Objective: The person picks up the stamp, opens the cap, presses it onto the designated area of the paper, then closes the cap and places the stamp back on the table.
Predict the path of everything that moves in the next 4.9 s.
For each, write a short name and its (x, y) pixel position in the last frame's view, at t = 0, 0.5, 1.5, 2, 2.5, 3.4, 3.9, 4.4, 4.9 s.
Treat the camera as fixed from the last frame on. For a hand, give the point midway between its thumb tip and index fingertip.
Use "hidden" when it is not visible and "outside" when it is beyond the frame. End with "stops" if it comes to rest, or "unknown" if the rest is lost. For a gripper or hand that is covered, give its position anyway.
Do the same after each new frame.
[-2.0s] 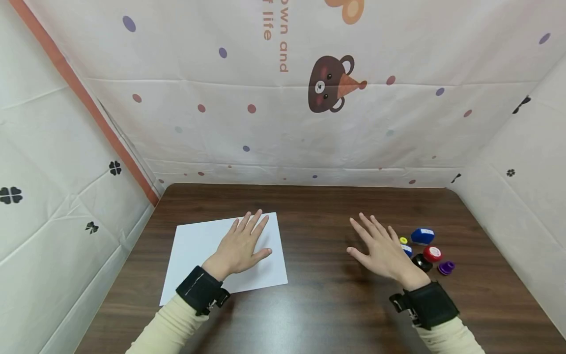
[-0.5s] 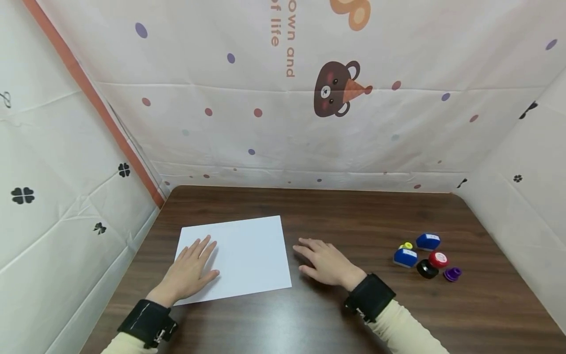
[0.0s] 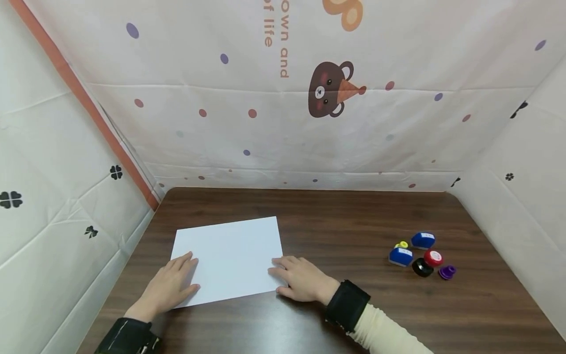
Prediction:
white paper sheet: (226, 261) (240, 256) (281, 251) (296, 254) (308, 256) (317, 258) stops
left hand: (197, 275) (212, 272) (255, 265) (270, 268) (282, 271) (290, 272) (288, 270) (285, 274) (282, 275)
right hand: (274, 283) (283, 282) (322, 280) (339, 285) (352, 288) (357, 288) (374, 267) (395, 255) (400, 255)

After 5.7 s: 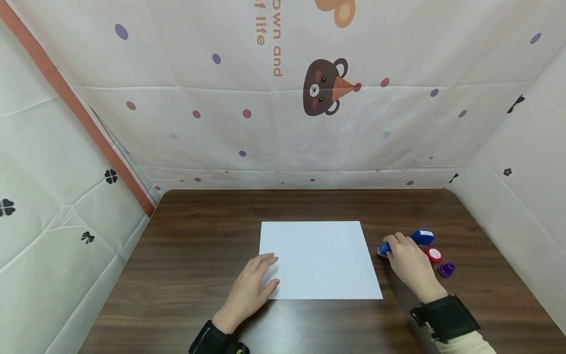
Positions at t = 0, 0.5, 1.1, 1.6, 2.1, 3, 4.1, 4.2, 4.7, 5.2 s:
blue rectangular stamp: (386, 249) (356, 239) (323, 239) (308, 246) (305, 246) (316, 238) (278, 229) (276, 230) (270, 232) (271, 234)
clear stamp cap: (379, 253) (347, 241) (311, 239) (297, 247) (294, 247) (253, 245) (251, 251) stops
left hand: (279, 273) (286, 260) (294, 245) (300, 244) (297, 246) (255, 247) (253, 254) stops
right hand: (390, 250) (360, 238) (327, 239) (312, 245) (309, 245) (321, 237) (278, 228) (276, 228) (270, 231) (271, 233)

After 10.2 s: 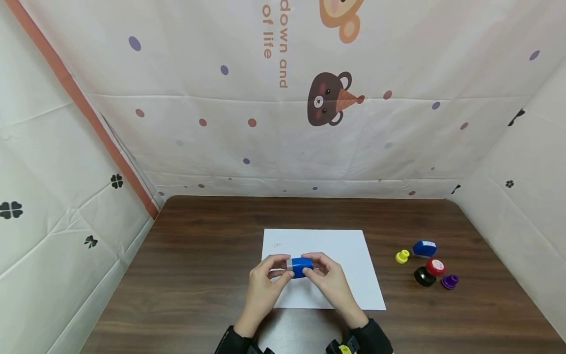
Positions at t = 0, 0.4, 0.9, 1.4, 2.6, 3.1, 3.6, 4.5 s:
blue rectangular stamp: (302, 266) (301, 269) (300, 271) (295, 276) (264, 257) (244, 239) (237, 232) (237, 232)
clear stamp cap: (290, 266) (289, 268) (288, 270) hidden (267, 265) (247, 246) (239, 238) (238, 239)
left hand: (292, 268) (292, 269) (293, 271) (297, 274) (263, 259) (240, 240) (233, 233) (227, 229)
right hand: (304, 265) (304, 267) (302, 269) (296, 273) (312, 272) (323, 270) (334, 268) (367, 261)

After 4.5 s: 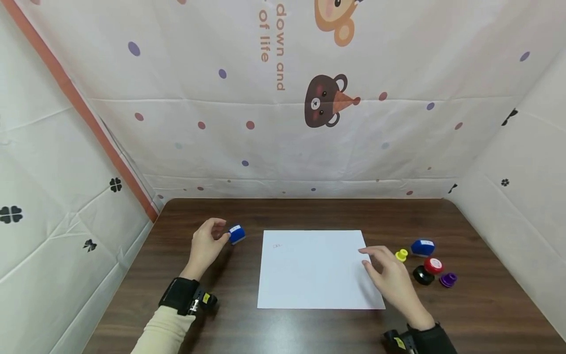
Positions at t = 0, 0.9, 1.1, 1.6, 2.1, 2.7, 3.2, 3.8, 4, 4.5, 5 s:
red-handled round black stamp: (429, 270) (424, 268) (425, 269) (423, 269) (424, 269) (422, 268) (400, 254) (363, 250) (351, 251) (328, 252) (314, 259)
black round stamp cap: hidden hidden hidden hidden hidden hidden (384, 255) (346, 249) (334, 250) (311, 253) (297, 260)
left hand: (226, 231) (250, 256) (253, 264) (252, 274) (251, 276) (250, 278) (253, 278) (273, 273) (281, 271) (296, 262) (303, 262)
right hand: (365, 260) (421, 257) (425, 258) (425, 263) (429, 267) (427, 265) (406, 255) (370, 250) (358, 251) (334, 252) (319, 258)

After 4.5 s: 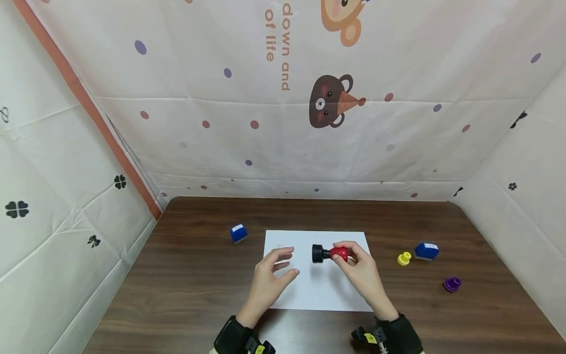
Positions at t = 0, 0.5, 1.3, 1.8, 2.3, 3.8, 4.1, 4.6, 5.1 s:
red-handled round black stamp: (331, 254) (316, 260) (313, 264) (313, 265) (329, 259) (343, 250) (334, 247) (318, 241) (305, 240)
black round stamp cap: (314, 254) (300, 260) (297, 265) (295, 266) (284, 267) (242, 266) (242, 268) (246, 271) (244, 272)
left hand: (298, 263) (305, 263) (304, 268) (302, 271) (285, 271) (246, 269) (247, 271) (249, 274) (249, 275)
right hand: (336, 254) (321, 259) (318, 263) (318, 265) (341, 257) (348, 249) (336, 246) (318, 240) (303, 239)

